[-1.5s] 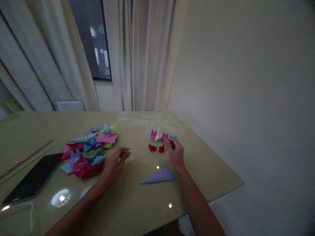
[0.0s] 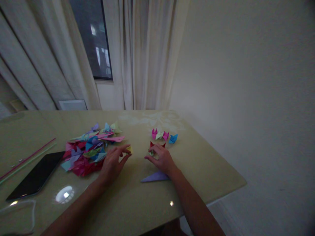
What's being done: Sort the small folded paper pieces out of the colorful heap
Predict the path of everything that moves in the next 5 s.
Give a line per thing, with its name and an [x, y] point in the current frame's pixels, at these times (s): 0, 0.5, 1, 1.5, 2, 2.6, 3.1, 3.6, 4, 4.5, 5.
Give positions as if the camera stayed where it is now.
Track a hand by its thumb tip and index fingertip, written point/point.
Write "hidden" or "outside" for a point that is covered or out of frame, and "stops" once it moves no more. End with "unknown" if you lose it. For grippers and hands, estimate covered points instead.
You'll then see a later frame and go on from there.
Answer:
yellow paper butterfly: [129, 149] [150, 151] [161, 155] stops
long pink paper triangle: [113, 139] [113, 139] [117, 148] [122, 154] [122, 147] [145, 159] [165, 164] [161, 175] stops
light blue paper butterfly: hidden hidden hidden hidden hidden hidden hidden hidden hidden [145, 158] [168, 144]
purple paper crane: hidden hidden hidden hidden hidden [104, 145] [104, 145] [104, 145] [104, 145] [104, 145] [118, 152]
left hand: [129, 153]/[130, 146] [119, 149]/[121, 142] [106, 151]/[110, 146] [120, 154]/[118, 153] [119, 147]/[121, 147] [141, 160]/[143, 161] [150, 170]/[149, 170] [137, 165]/[135, 164] [110, 155]/[115, 156] [139, 160]/[139, 158] [108, 148]/[107, 141]
right hand: [145, 156]/[148, 153] [153, 152]/[154, 153] [165, 150]/[166, 153] [168, 152]/[165, 151] [157, 151]/[153, 150] [148, 157]/[149, 157] [168, 151]/[165, 151] [160, 153]/[160, 152] [158, 155]/[156, 154] [149, 159]/[148, 154] [172, 146]/[171, 146]

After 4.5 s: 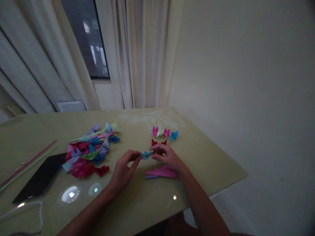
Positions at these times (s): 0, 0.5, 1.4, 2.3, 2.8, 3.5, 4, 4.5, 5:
light blue paper butterfly: [147, 155] [169, 140] [172, 150] stops
purple paper crane: [105, 144] [121, 150] [147, 160] [182, 138] stops
yellow paper butterfly: hidden hidden hidden hidden hidden hidden [137, 153] [157, 139] [146, 154]
left hand: [142, 157]/[141, 156] [109, 147]/[108, 140] [140, 158]/[138, 155] [105, 148]/[106, 144] [103, 145]/[104, 144] [113, 143]/[115, 141] [140, 154]/[139, 151] [117, 148]/[119, 141] [119, 147]/[122, 142]
right hand: [151, 157]/[150, 152] [173, 142]/[173, 143] [152, 157]/[150, 150] [182, 139]/[184, 140] [185, 142]/[186, 137] [164, 141]/[160, 137] [140, 157]/[138, 154] [159, 140]/[161, 142] [149, 156]/[151, 154]

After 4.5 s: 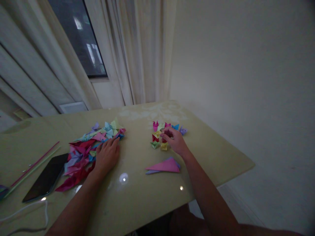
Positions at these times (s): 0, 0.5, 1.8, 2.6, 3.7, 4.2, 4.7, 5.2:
yellow paper butterfly: [157, 134] [148, 149] stops
dark blue paper butterfly: hidden [123, 134] [143, 142] [142, 140] stops
blue paper crane: hidden hidden [131, 141] [149, 125] [148, 128] stops
green paper crane: hidden hidden [98, 151] hidden [144, 141] [134, 151] [138, 149] [138, 149]
magenta paper crane: hidden hidden hidden hidden hidden [115, 148] [128, 150] [131, 152]
dark blue paper butterfly: hidden hidden [91, 160] [91, 160] [91, 160] [107, 158] [122, 155] [119, 153]
left hand: [117, 145]/[119, 139] [120, 145]/[122, 139] [130, 146]/[129, 139] [109, 147]/[108, 149] [131, 146]/[133, 143] [112, 150]/[114, 147] [129, 151]/[131, 142] [131, 153]/[135, 142]
right hand: [159, 135]/[161, 136] [150, 152]/[152, 149] [146, 140]/[144, 137] [152, 125]/[150, 127] [143, 143]/[143, 141] [140, 153]/[140, 153] [136, 153]/[134, 142] [135, 154]/[133, 149]

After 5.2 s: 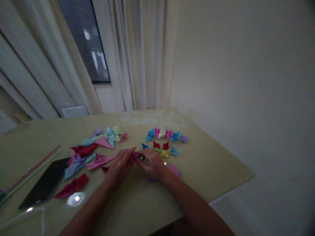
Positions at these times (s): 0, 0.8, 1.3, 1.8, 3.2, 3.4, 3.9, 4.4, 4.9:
magenta paper crane: [133, 159] [156, 143] stops
dark blue paper butterfly: [121, 159] [117, 155] [129, 155] [152, 144] hidden hidden [158, 161] stops
small pink folded paper: hidden hidden hidden hidden [142, 161] [141, 159] [178, 142] [172, 143] [173, 148]
long pink paper triangle: [98, 163] [98, 163] [98, 163] [98, 163] [98, 163] [98, 163] [126, 154] [125, 143] [144, 151]
left hand: [132, 159]/[137, 149] [119, 155]/[119, 157] [129, 150]/[130, 149] [128, 152]/[127, 146] [139, 164]/[143, 157] [138, 161]/[139, 150] [120, 157]/[120, 151] [119, 149]/[120, 150] [138, 161]/[143, 156]
right hand: [136, 161]/[134, 155] [166, 135]/[161, 132] [139, 157]/[139, 149] [148, 147]/[148, 141] [142, 163]/[143, 159] [144, 155]/[146, 157] [181, 142]/[181, 144] [172, 143]/[168, 141] [141, 158]/[139, 157]

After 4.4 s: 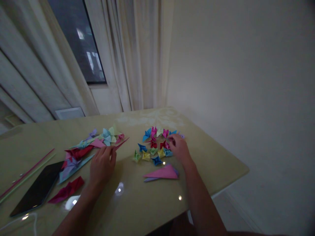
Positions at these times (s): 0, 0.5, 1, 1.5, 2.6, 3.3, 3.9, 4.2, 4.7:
long pink paper triangle: [121, 144] [139, 151] [166, 165] [160, 174] stops
red paper butterfly: [96, 174] [96, 174] [118, 162] [112, 164] [144, 166] [180, 147] [177, 150] stops
long pink paper triangle: [98, 144] [98, 144] [98, 144] [98, 144] [98, 144] [98, 144] [104, 146] stops
left hand: [115, 151]/[116, 151] [135, 161]/[139, 156] [117, 160]/[114, 163] [118, 161]/[114, 164] [144, 163]/[138, 152] [114, 152]/[111, 152] [103, 153]/[105, 152] stops
right hand: [169, 142]/[165, 141] [137, 158]/[136, 157] [161, 159]/[160, 163] [155, 166]/[154, 164] [143, 169]/[139, 166] [182, 146]/[179, 143] [179, 147]/[178, 147] [178, 146]/[177, 147] [175, 146]/[175, 146]

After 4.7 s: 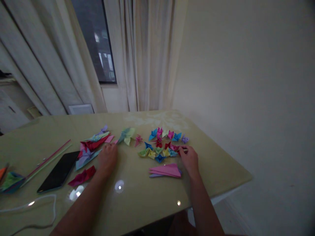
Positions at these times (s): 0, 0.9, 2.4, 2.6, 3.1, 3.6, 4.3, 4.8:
long light blue paper triangle: [120, 140] [161, 153] [162, 160] [159, 163] hidden hidden [164, 167] [167, 171]
long pink paper triangle: [115, 142] hidden [159, 154] [159, 155] [171, 164] [169, 168] [170, 172] [169, 180]
left hand: [113, 148]/[115, 148] [153, 165]/[154, 168] [146, 163]/[154, 151] [147, 163]/[154, 150] [157, 170]/[162, 161] [156, 168]/[158, 165] [154, 171]/[152, 168] [124, 147]/[120, 143]
right hand: [180, 147]/[179, 147] [164, 150]/[167, 149] [162, 153]/[159, 156] [160, 157]/[160, 156] [175, 159]/[179, 163] [171, 164]/[174, 166] [169, 161]/[173, 162] [163, 163]/[168, 163]

